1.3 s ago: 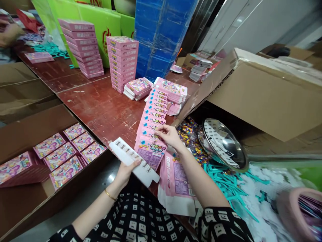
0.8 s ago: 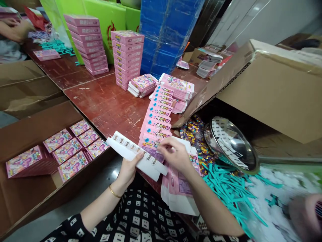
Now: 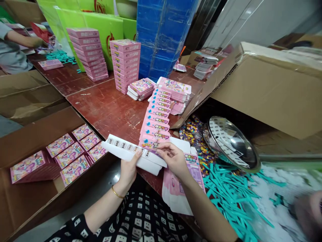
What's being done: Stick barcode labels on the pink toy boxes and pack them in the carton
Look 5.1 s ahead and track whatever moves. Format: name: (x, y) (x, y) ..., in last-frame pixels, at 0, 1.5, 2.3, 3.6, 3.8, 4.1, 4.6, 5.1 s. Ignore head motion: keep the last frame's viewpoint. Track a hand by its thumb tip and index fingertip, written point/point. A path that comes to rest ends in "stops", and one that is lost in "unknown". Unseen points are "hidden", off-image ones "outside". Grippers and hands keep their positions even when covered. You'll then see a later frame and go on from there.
white barcode label strip: (134, 154) (132, 152) (140, 156) (135, 157) (136, 156) (135, 155) (143, 153) (145, 156)
left hand: (141, 150)/(137, 145) (138, 148)/(134, 144) (142, 147)/(138, 142) (131, 144)/(129, 142) (131, 143)/(129, 141) (131, 142)/(130, 141) (139, 143)/(137, 141) (138, 139)/(137, 137)
right hand: (157, 150)/(158, 147) (157, 117)/(161, 112) (156, 154)/(152, 152) (158, 110)/(158, 101) (161, 102)/(162, 101) (159, 106)/(162, 105) (148, 132)/(150, 134) (154, 148)/(149, 148)

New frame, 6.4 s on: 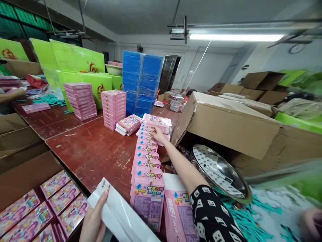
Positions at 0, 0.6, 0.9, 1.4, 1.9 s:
white barcode label strip: (121, 216) (116, 203) (116, 203) (131, 208) (129, 216)
left hand: (109, 190)/(107, 182) (111, 187)/(110, 180) (111, 187)/(110, 179) (116, 184)/(114, 180) (122, 193)/(124, 191)
right hand: (151, 133)/(150, 128) (148, 128)/(149, 129) (146, 129)/(148, 130) (149, 130)/(148, 131) (134, 193)/(129, 193)

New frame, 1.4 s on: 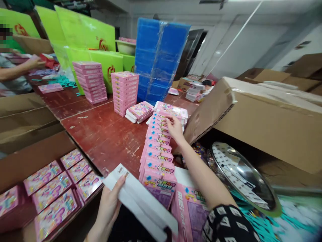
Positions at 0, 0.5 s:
white barcode label strip: (139, 200) (139, 213)
left hand: (125, 175)/(123, 169) (132, 188)/(133, 185)
right hand: (163, 121)/(161, 121) (145, 191)/(139, 191)

